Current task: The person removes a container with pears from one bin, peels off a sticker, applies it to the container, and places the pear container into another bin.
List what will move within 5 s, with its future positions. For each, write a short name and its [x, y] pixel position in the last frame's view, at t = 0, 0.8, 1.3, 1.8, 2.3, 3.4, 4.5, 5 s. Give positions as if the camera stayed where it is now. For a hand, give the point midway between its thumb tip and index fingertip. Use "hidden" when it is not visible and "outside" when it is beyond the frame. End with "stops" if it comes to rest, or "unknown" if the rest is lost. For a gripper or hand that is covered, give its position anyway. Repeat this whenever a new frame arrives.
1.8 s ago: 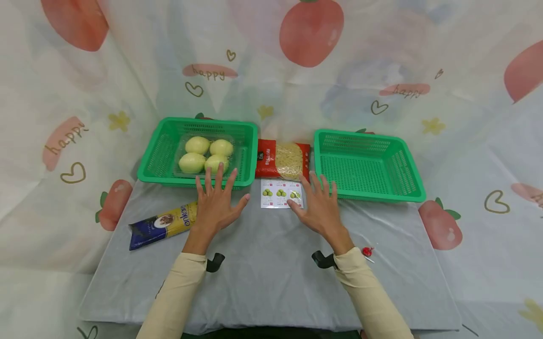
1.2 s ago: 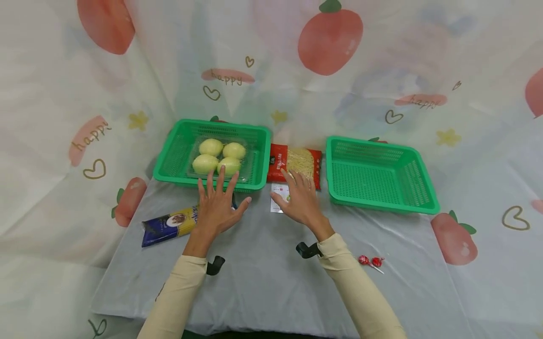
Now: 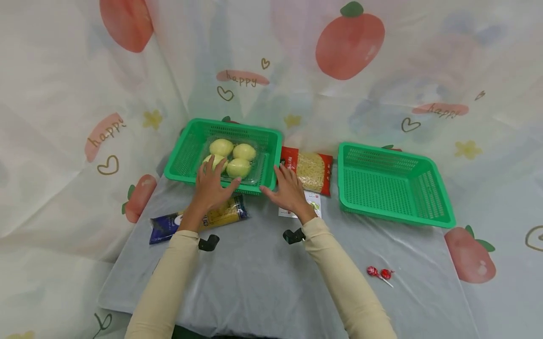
clear plastic container of pears: [231, 159] [230, 159] [230, 161] [237, 160] [239, 160] [225, 153] [242, 214] [266, 246]
left hand: [232, 169] [211, 141] [210, 144] [214, 139] [214, 138] [189, 139] [201, 200] [233, 226]

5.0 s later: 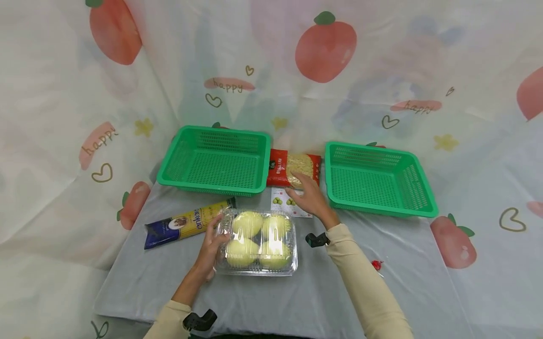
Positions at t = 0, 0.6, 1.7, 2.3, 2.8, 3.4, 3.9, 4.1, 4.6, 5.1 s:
clear plastic container of pears: [258, 243] [271, 249] stops
pear label sticker: [304, 204] [304, 204] [304, 203] [304, 202] [303, 202] [290, 214] [270, 236] stops
left hand: [225, 225] [244, 230] [247, 227] [256, 219] [257, 224] [258, 225] stops
right hand: [290, 181] [304, 199] [309, 203] [310, 202] [309, 199] [294, 207] [277, 227] [276, 227] [276, 228] [277, 224]

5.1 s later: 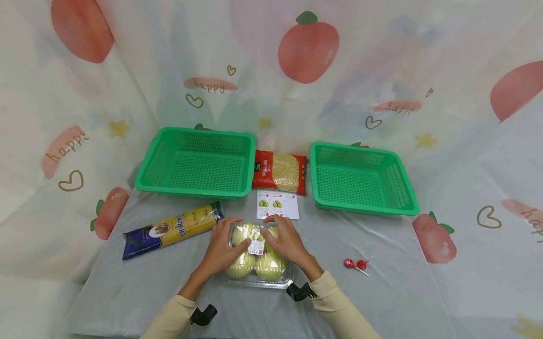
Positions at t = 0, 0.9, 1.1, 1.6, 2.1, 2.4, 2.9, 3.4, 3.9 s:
clear plastic container of pears: [258, 254] [258, 254] [258, 255] [256, 256] [257, 256] [256, 256] [257, 256] [258, 256] [283, 252]
left hand: [247, 232] [248, 233] [250, 231] [248, 232] [245, 229] [245, 228] [240, 228] [234, 226] [257, 216]
right hand: [264, 229] [259, 228] [258, 234] [258, 237] [257, 231] [261, 230] [288, 234] [292, 231] [319, 229]

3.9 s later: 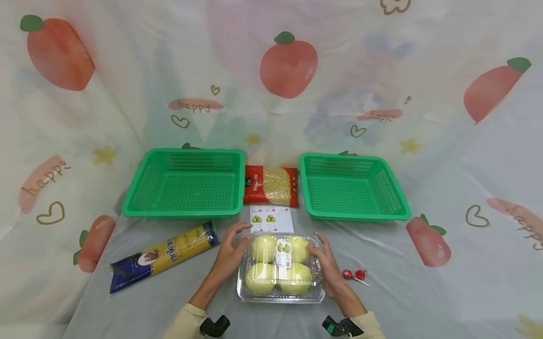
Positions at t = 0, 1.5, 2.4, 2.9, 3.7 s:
clear plastic container of pears: [280, 267] [370, 196] [344, 186] [346, 188] [347, 193]
left hand: [251, 231] [313, 206] stops
right hand: [315, 240] [417, 173] [371, 164] [377, 167] [377, 174]

